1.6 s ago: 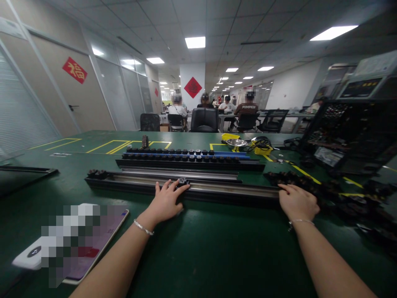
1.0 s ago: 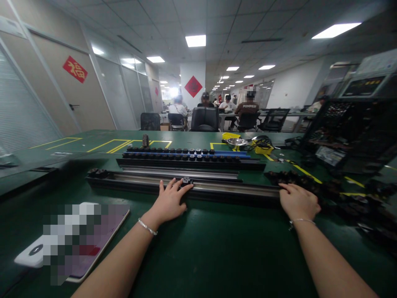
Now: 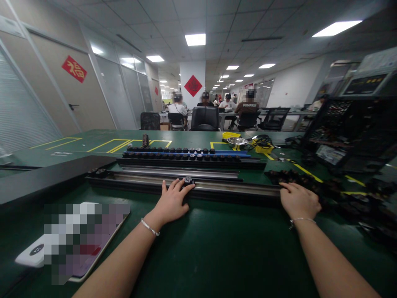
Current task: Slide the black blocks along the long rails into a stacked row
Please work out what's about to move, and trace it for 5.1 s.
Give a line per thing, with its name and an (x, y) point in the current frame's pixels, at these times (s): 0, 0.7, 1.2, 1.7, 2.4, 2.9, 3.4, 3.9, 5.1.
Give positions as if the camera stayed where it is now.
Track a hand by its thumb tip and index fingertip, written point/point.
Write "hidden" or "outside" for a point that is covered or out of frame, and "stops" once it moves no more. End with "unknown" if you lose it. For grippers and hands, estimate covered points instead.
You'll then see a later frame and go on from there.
small black slider block: (189, 180) (193, 180) (196, 180) (196, 181) (198, 182) (200, 182) (201, 182) (202, 182) (208, 182)
right hand: (285, 189)/(279, 184) (286, 189)/(280, 184) (286, 189)/(279, 185) (287, 188)/(281, 185) (286, 188)/(279, 184) (285, 189)/(279, 185) (277, 187)/(271, 184) (213, 192)/(214, 181) (205, 182)/(205, 179)

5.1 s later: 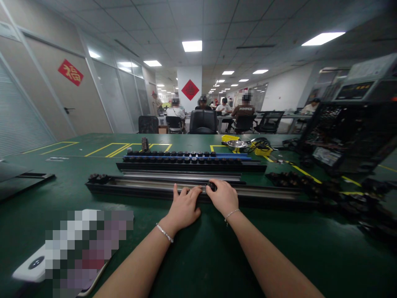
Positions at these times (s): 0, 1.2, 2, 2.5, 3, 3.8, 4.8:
small black slider block: (212, 185) (218, 186) (225, 186) (232, 187) (233, 189) (236, 188) (246, 189)
right hand: (209, 186)/(209, 182) (215, 187)/(215, 184) (222, 187)/(222, 186) (229, 188)/(228, 186) (229, 189)/(230, 185) (232, 189)/(232, 186) (242, 189)/(242, 187)

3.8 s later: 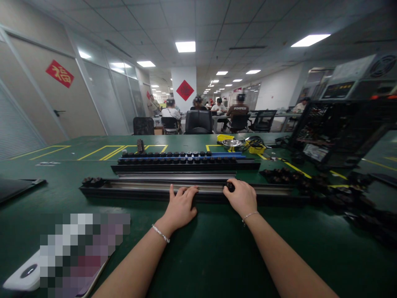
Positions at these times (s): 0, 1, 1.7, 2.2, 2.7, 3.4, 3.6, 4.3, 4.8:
small black slider block: (231, 186) (240, 186) (251, 186) (256, 186) (259, 186) (263, 187) (262, 187) (267, 187) (269, 187)
right hand: (227, 187)/(227, 184) (237, 187)/(236, 184) (246, 187)/(246, 185) (251, 186)/(251, 185) (253, 187)/(254, 185) (257, 188)/(257, 184) (257, 188)/(257, 184) (261, 188)/(261, 184) (265, 188)/(265, 184)

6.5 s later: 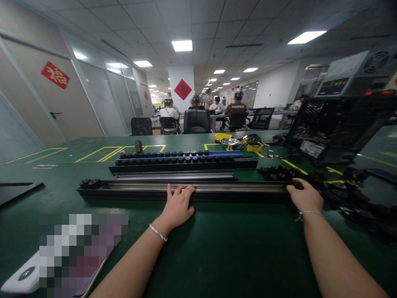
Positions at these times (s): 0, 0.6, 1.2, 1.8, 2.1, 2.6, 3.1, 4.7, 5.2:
small black slider block: (297, 185) (303, 185) (308, 184) hidden hidden hidden hidden hidden hidden
small black slider block: (96, 182) (96, 182) (96, 182) (98, 183) (99, 183) (100, 183) (103, 182) (104, 183) (106, 183)
left hand: (191, 207)/(197, 191) (190, 206)/(197, 191) (190, 207)/(196, 190) (115, 176)/(109, 175) (104, 183)/(94, 179) (104, 182)/(95, 180) (107, 182)/(99, 180) (108, 184)/(100, 180) unknown
right hand: (290, 185)/(292, 181) (294, 186)/(297, 181) (300, 185)/(303, 179) (299, 188)/(297, 189) (300, 187)/(305, 189) (292, 183)/(286, 181) (288, 184)/(282, 181) (294, 181)/(286, 180) (293, 183)/(284, 180)

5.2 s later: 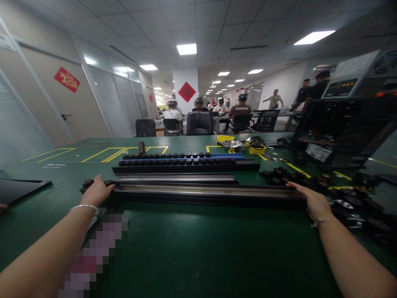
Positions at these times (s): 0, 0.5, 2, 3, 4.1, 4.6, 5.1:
small black slider block: (108, 183) (110, 184) (120, 184) (121, 184) (129, 184) (133, 184) (136, 184)
right hand: (296, 188)/(287, 184) (302, 192)/(296, 186) (251, 190)/(249, 184) stops

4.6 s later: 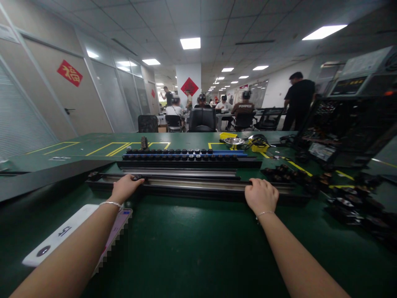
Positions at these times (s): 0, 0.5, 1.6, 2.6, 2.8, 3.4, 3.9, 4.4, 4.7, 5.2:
small black slider block: (138, 177) (140, 177) (149, 180) (152, 180) (154, 179) (155, 180) (158, 179) (160, 179) (164, 180) (169, 179)
left hand: (144, 179)/(137, 182) (147, 179)/(140, 182) (151, 180)/(144, 179) (156, 180)/(150, 179) (157, 180)/(151, 177) (159, 180)/(154, 177) (162, 180)/(158, 178) (164, 180)/(160, 179) (168, 180)/(164, 179) (172, 181)/(168, 181)

